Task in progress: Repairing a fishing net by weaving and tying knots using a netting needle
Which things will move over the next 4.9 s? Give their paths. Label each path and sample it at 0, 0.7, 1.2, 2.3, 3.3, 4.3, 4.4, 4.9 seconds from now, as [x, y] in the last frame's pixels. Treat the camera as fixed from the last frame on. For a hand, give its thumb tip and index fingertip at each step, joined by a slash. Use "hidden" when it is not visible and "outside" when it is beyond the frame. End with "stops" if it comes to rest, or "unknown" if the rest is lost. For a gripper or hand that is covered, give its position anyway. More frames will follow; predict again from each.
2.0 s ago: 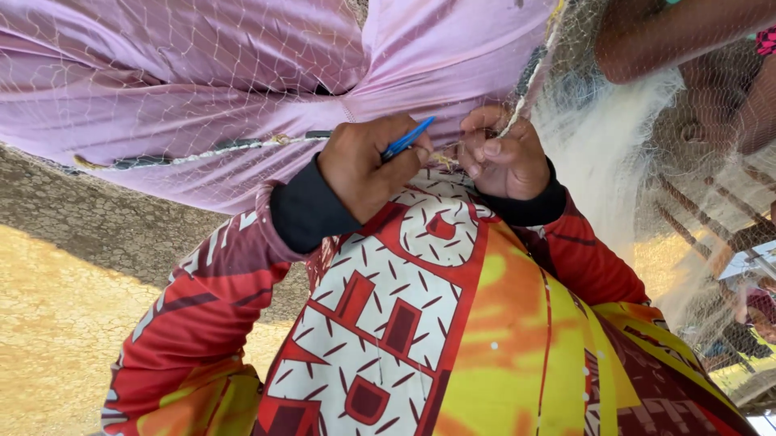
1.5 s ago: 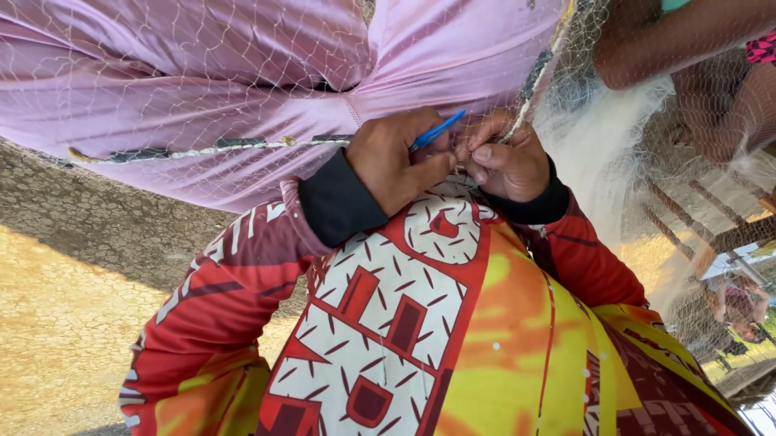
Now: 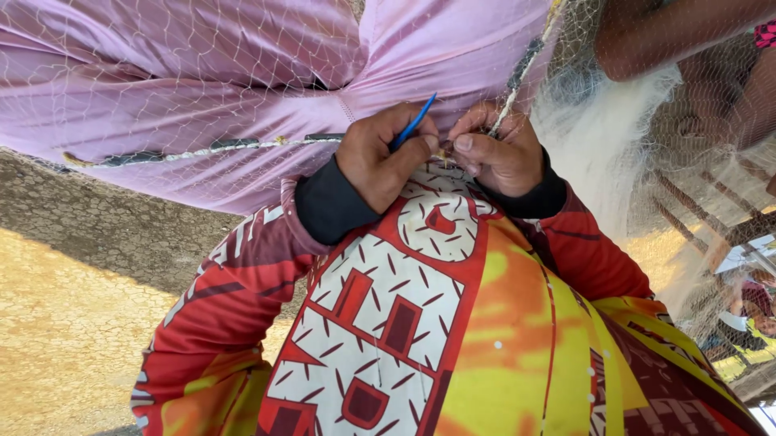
blue netting needle: [405, 133] [415, 133] [394, 124] [477, 376] stops
fishing net with weighted rope edge: [349, 97] [357, 95] [358, 93] [352, 92] [369, 87] [365, 88] stops
left hand: [434, 141]/[438, 141] [459, 152]/[445, 117] [438, 127]/[440, 127] [387, 167]/[410, 156] [446, 123]/[450, 132] [442, 121]/[449, 125] [448, 137]/[460, 125] [445, 143]/[450, 139]
right hand: [460, 144]/[456, 136] [453, 132]/[451, 127] [461, 124]/[459, 122] [463, 138]/[462, 132] stops

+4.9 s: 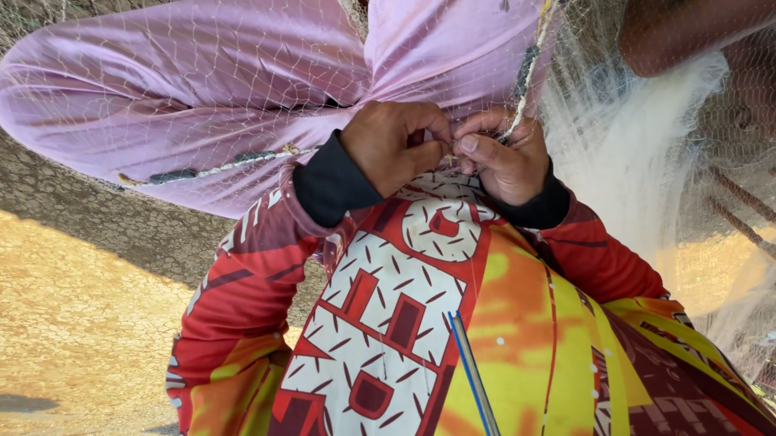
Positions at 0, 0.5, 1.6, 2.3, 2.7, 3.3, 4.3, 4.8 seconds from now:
blue netting needle: [474, 375] [474, 375] [474, 375] [524, 355] [553, 324] hidden [541, 319] [475, 315]
fishing net with weighted rope edge: [361, 104] [356, 89] [355, 111] [354, 93] [349, 65] [412, 24] [333, 49] [336, 56]
left hand: [440, 150]/[445, 146] [433, 134]/[437, 135] [396, 194]/[395, 187] [509, 361]/[533, 354] [541, 346]/[568, 334] [398, 78]/[396, 61] [540, 354]/[553, 343] [467, 339]/[468, 338]
right hand: [466, 142]/[462, 134] [470, 141]/[466, 130] [473, 146]/[462, 111] [493, 159]/[492, 136] [452, 139]/[447, 122] [454, 120]/[451, 113] [435, 115]/[450, 102] [444, 127]/[460, 113]

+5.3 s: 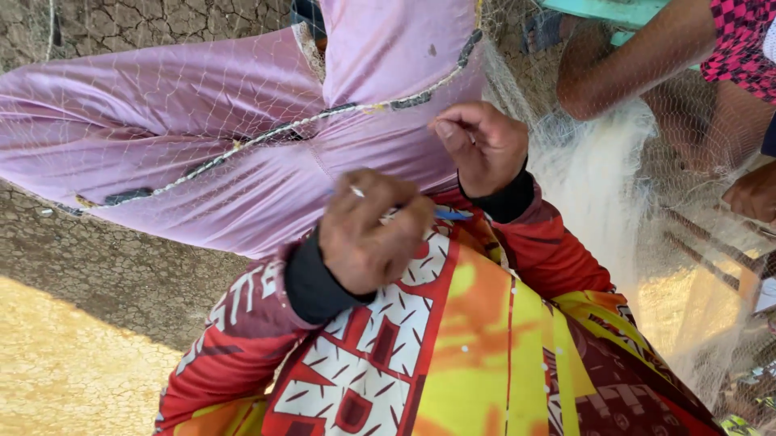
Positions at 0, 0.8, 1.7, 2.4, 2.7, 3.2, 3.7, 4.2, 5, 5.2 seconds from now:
blue netting needle: [441, 214] [429, 136] [400, 204] [412, 229] [411, 227] [377, 221] [369, 173] [374, 167] [349, 215] [351, 233]
fishing net with weighted rope edge: [315, 87] [320, 97] [358, 87] [364, 87] [370, 85] [359, 90] [361, 92] [360, 94] [358, 98] [353, 97]
left hand: [428, 226]/[431, 209] [425, 150]/[429, 116] [416, 208]/[420, 190] [418, 231]/[426, 218] [416, 228]/[427, 214] [397, 223]/[405, 198] [421, 168]/[416, 176] [420, 164]/[418, 180] [390, 211]/[380, 191] [393, 222]/[392, 214]
right hand: [444, 120]/[441, 119] [438, 119]/[424, 121] [445, 148]/[420, 149] [452, 190]/[432, 164] [463, 193]/[438, 165] [448, 193]/[433, 166] [429, 180]/[430, 150] [435, 174]/[427, 151] [427, 167]/[433, 146] [420, 169]/[428, 153]

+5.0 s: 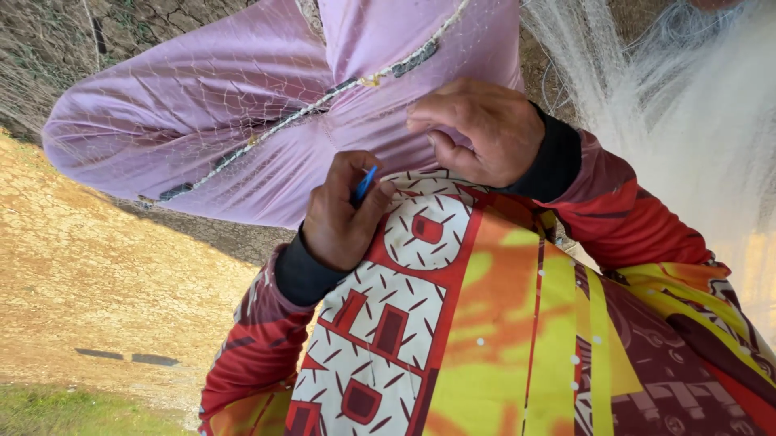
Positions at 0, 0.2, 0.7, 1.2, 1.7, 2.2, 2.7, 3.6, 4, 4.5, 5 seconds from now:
blue netting needle: [364, 187] [365, 207] [367, 228] [349, 156] [361, 149] [227, 213] [167, 234] [267, 218] [261, 218] [285, 196] [319, 202]
fishing net with weighted rope edge: [318, 67] [316, 64] [286, 78] [270, 94] [255, 111] [243, 101] [250, 110] [252, 103] [248, 105] stops
left hand: [388, 190]/[374, 168] [390, 204]/[392, 193] [348, 242]/[398, 177] [341, 163]/[327, 148] [373, 172]/[339, 131] [235, 219]/[213, 201] [168, 252]/[173, 235] [266, 235]/[271, 221] [244, 226]/[241, 220] [293, 192]/[280, 190] [283, 193]/[275, 194]
right hand: [431, 128]/[418, 111] [424, 131]/[416, 119] [400, 141]/[411, 114] [412, 133]/[414, 48] [384, 145]/[380, 54] [378, 128]/[351, 74] [382, 134]/[350, 79] [417, 169]/[419, 167] [403, 185]/[401, 191] [403, 200]/[400, 206] [408, 198]/[402, 205]

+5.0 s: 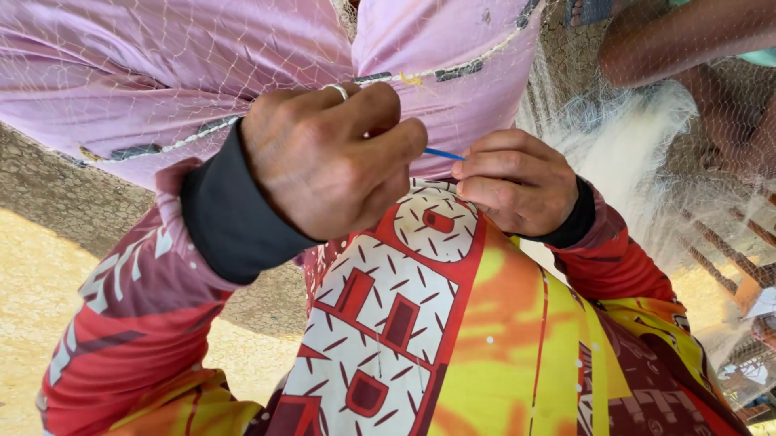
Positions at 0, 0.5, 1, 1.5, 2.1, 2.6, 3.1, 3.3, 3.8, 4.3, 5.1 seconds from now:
blue netting needle: [434, 153] [421, 293] [464, 315] [419, 167] [434, 158] [456, 162] [342, 262] [405, 215] [492, 264] [493, 263] [452, 128]
fishing net with weighted rope edge: [333, 58] [326, 62] [327, 57] [327, 51] [325, 57] [321, 62] [337, 56] [350, 56] [367, 44] [380, 39] [379, 34]
left hand: [390, 139]/[394, 134] [434, 274]/[428, 255] [466, 296]/[487, 288] [405, 163]/[406, 150] [418, 161]/[423, 148] [471, 187]/[467, 146] [346, 274]/[369, 272] [415, 225]/[426, 187] [482, 245]/[478, 249] [479, 248]/[476, 252] [452, 120]/[437, 74]
right hand: [459, 184]/[460, 187] [442, 172]/[445, 166] [450, 157]/[454, 151] [498, 121]/[477, 138] [494, 107]/[471, 144] [436, 156]/[444, 155] [439, 128]/[430, 136] [448, 138]/[442, 138] [492, 165]/[477, 159] [501, 180]/[488, 154] [491, 134]/[508, 76]

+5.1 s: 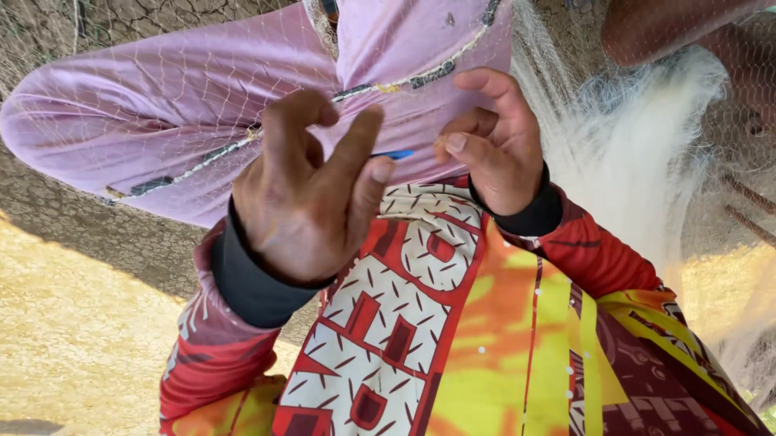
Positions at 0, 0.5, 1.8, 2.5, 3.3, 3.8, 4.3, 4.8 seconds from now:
blue netting needle: [388, 155] [395, 160] [364, 311] [304, 169] [326, 168] [416, 287] [446, 298] [367, 178]
fishing net with weighted rope edge: [325, 65] [303, 88] [293, 100] [285, 100] [294, 89] [300, 95] [294, 104] [295, 99]
left hand: [385, 149]/[366, 106] [382, 176]/[377, 154] [347, 313]/[372, 290] [294, 180]/[295, 156] [355, 163]/[342, 158] [450, 314]/[450, 316] [436, 291]/[445, 279] [352, 186]/[351, 172]
right hand: [453, 143]/[463, 82] [434, 160]/[451, 87] [407, 146]/[414, 124] [437, 144]/[449, 147] [440, 184]/[439, 195] [416, 173]/[411, 172] [405, 167]/[415, 153] [444, 126]/[442, 142]

